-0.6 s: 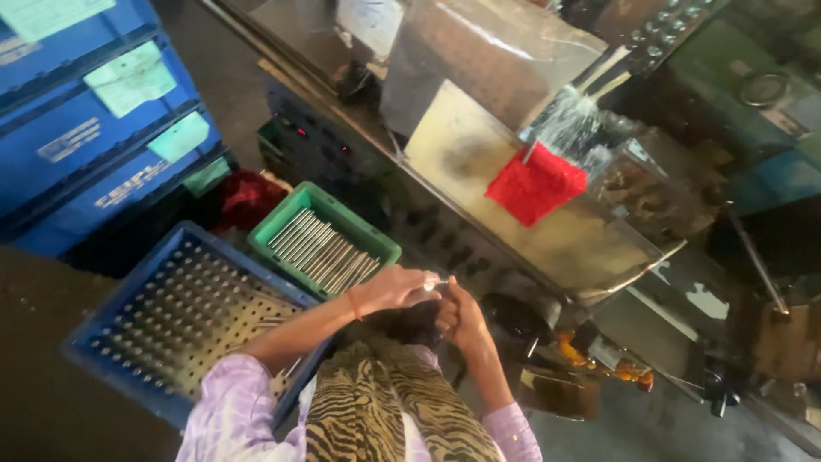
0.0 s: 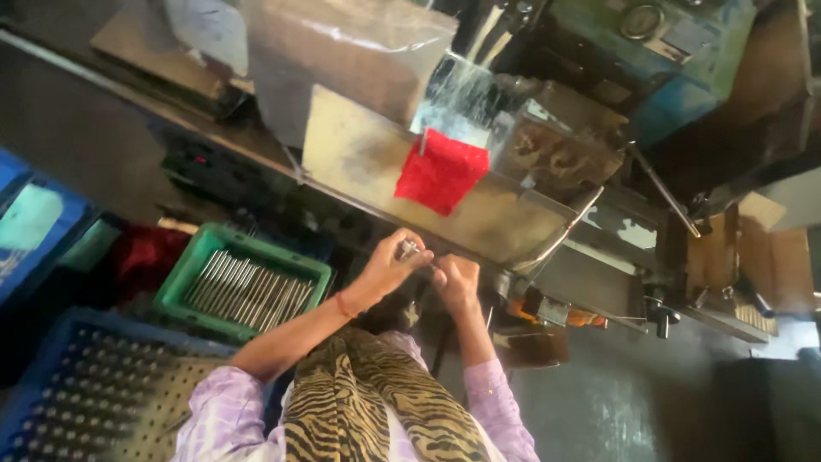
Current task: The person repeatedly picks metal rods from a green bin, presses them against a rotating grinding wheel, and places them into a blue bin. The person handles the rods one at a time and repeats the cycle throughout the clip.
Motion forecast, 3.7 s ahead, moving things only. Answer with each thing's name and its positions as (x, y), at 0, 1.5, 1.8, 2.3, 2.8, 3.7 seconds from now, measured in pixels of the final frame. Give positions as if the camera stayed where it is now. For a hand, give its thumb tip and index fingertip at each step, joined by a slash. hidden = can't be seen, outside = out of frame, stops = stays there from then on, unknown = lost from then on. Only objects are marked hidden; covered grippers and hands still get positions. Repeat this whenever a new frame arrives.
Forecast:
metal rod with drive collar: (419, 257) (451, 86) (456, 88) (457, 79) (460, 76) (480, 54)
second metal rod with drive collar: hidden (457, 109) (439, 83) (440, 82) (444, 78) (444, 117)
long metal tailstock lever: (665, 190) (647, 208) (648, 203) (646, 207) (650, 213) (661, 213)
left hand: (431, 255)/(423, 250) (462, 72)/(450, 68) (455, 62)/(440, 57) (457, 65)/(435, 57) (459, 59)/(437, 52) (464, 123)/(456, 135)
right hand: (433, 267)/(437, 264) (675, 225)/(670, 243) (685, 220)/(677, 238) (677, 227)/(672, 242) (683, 229)/(674, 242) (573, 315)/(567, 320)

